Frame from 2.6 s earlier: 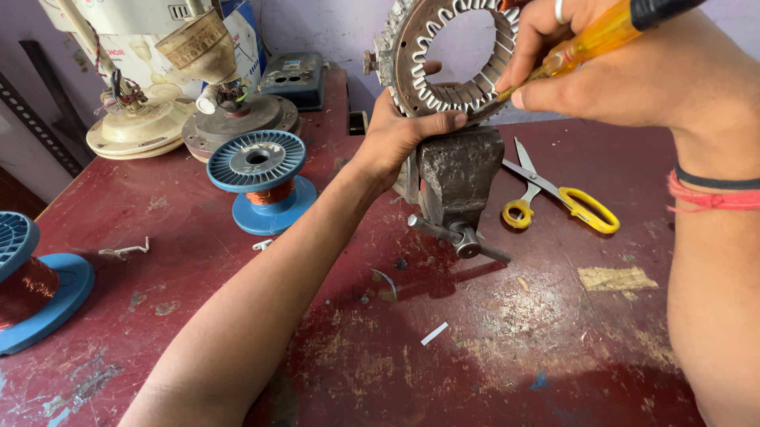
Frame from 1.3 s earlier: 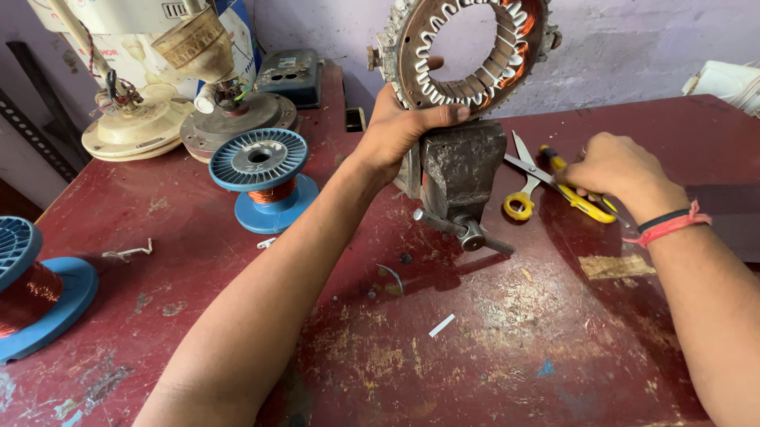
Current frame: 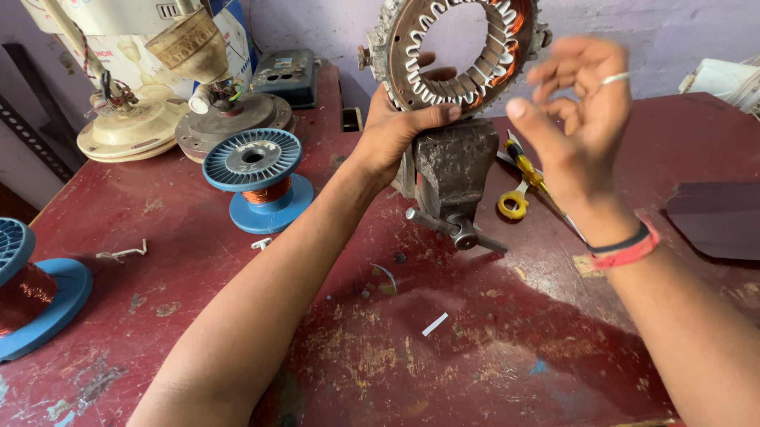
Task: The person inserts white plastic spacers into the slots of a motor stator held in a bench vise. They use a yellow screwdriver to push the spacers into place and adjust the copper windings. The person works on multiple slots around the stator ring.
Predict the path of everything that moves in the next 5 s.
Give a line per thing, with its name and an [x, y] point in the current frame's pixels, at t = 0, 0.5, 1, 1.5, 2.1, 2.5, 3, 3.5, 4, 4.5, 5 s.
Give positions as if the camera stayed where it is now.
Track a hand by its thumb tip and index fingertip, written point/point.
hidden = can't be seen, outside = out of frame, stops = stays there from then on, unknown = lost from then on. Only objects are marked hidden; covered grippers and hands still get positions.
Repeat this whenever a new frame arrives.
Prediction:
metal motor stator ring: [455, 45] [457, 51] [458, 53] [455, 50] [455, 52] outside outside stops
blue copper wire spool with grey hub: [259, 178] [259, 178] [259, 178] [259, 178] [259, 178] [259, 178] [259, 178] [259, 178] [283, 135] [323, 146] [237, 183]
left hand: [454, 116]/[434, 58] [457, 118]/[437, 62] [455, 119]/[435, 65] [453, 118]/[444, 93] [454, 120]/[447, 94] [454, 107]/[444, 77] [400, 73]/[340, 30] [295, 37]/outside [280, 60]/outside outside outside
right hand: [507, 112]/[549, 62] [478, 101]/[471, 44] [480, 106]/[469, 45] [478, 111]/[467, 51] [479, 106]/[467, 52] [478, 84]/[456, 35] [608, 58]/[536, 68] [519, 36]/[482, 34] [491, 65]/[454, 63] outside outside

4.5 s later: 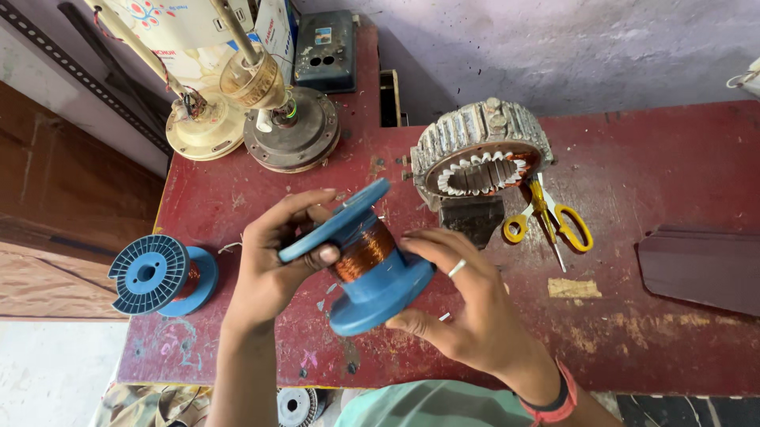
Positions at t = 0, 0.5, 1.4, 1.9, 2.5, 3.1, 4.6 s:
blue copper wire spool with grey hub: [362, 255] [311, 280] [266, 213] [290, 215] [297, 213] stops
left hand: [344, 258]/[331, 197] [279, 252]/[287, 216] [264, 209]/[246, 171] [330, 237]/[305, 192] [471, 247]/[473, 232] [478, 242]/[485, 229] [511, 237]/[515, 221]
right hand: [397, 320]/[411, 248] [468, 321]/[461, 321] [620, 356]/[655, 361] [523, 333]/[568, 350] [533, 248]/[536, 239] [511, 215]/[536, 190] [521, 265]/[518, 252]

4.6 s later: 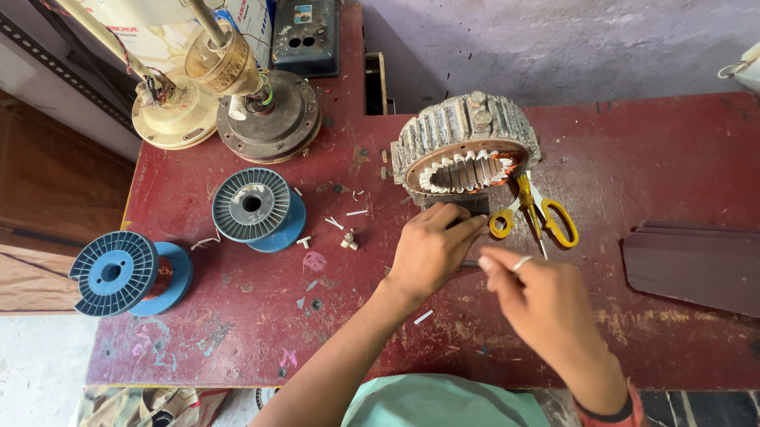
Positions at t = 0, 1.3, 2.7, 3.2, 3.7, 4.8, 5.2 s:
left hand: [479, 235]/[483, 219] [386, 96]/[433, 137] [416, 102]/[445, 122] [413, 104]/[443, 125] [414, 106]/[443, 127] [432, 97]/[459, 117] [435, 121]/[452, 125]
right hand: [487, 266]/[485, 251] [474, 188]/[462, 167] [468, 204]/[472, 194] [474, 184]/[482, 182] [468, 208]/[471, 197] [473, 185]/[481, 181] [474, 190]/[481, 183]

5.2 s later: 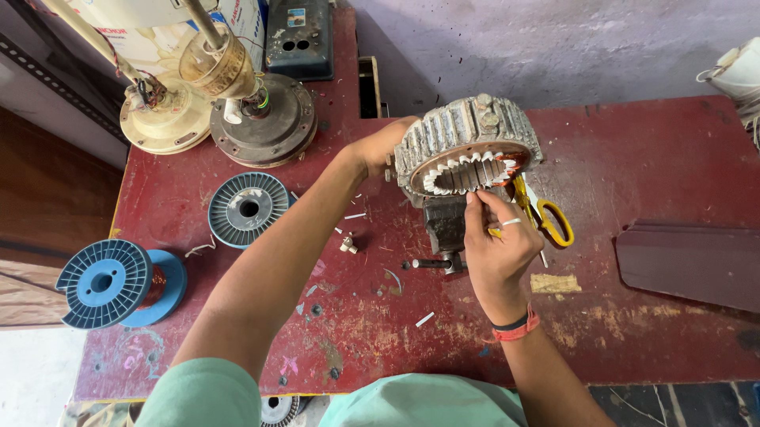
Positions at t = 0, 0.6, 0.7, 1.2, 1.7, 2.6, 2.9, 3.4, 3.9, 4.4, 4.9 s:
left hand: [431, 130]/[447, 134] [386, 192]/[414, 130] [412, 215]/[416, 135] [455, 202]/[450, 172] [455, 203]/[450, 167] [458, 197]/[443, 159] [460, 197]/[445, 162] [458, 197]/[444, 161] [459, 197]/[445, 162] [457, 205]/[450, 162] [454, 205]/[453, 167]
right hand: [473, 198]/[480, 191] [472, 201]/[480, 195] [473, 198]/[483, 192] [475, 200]/[485, 193] [513, 197]/[517, 192] [480, 105]/[469, 105] [475, 106]/[467, 106] [475, 109]/[467, 107] [472, 111]/[466, 108] [471, 111]/[466, 108] [543, 169]/[546, 169]

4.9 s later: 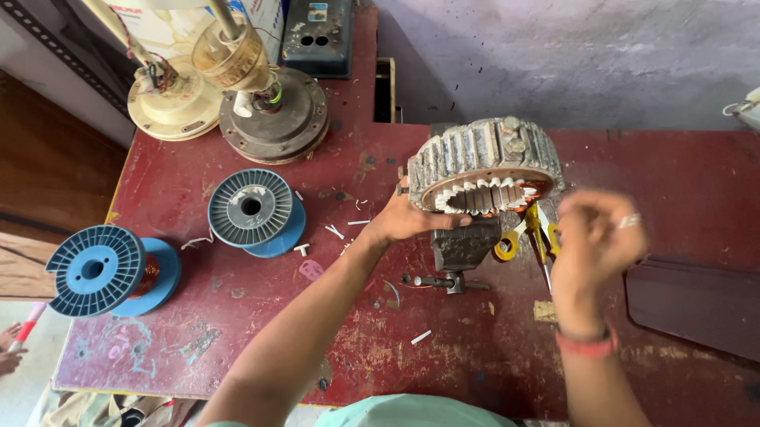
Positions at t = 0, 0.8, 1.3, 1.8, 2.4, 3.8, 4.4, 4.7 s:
left hand: [466, 223]/[469, 182] [465, 227]/[469, 195] [469, 223]/[472, 188] [468, 224]/[471, 194] [450, 226]/[446, 183] [499, 280]/[495, 294] [487, 265]/[470, 257] [530, 256]/[480, 261]
right hand: [566, 195]/[570, 196] [491, 235]/[495, 220] [496, 233]/[501, 220] [492, 238]/[496, 217] [473, 262]/[483, 233] [519, 123]/[501, 132] stops

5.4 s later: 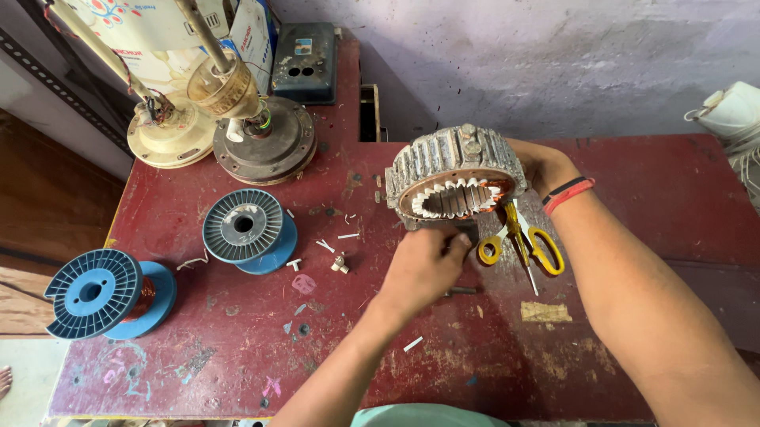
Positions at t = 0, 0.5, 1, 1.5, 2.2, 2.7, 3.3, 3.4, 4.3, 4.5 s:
left hand: [460, 246]/[462, 252] [475, 260]/[461, 248] [464, 219]/[470, 249] [448, 247]/[461, 255] [449, 239]/[451, 267] [448, 269]/[446, 279] [438, 231]/[395, 156] [443, 227]/[419, 167] [445, 222]/[442, 192] [444, 222]/[442, 194]
right hand: [487, 136]/[470, 141] [505, 136]/[486, 137] [503, 120]/[471, 138] [505, 124]/[471, 137] [522, 131]/[470, 139] [539, 150]/[473, 142] [487, 215]/[471, 175] [473, 215]/[467, 177] [464, 217]/[461, 184] [465, 219]/[460, 185]

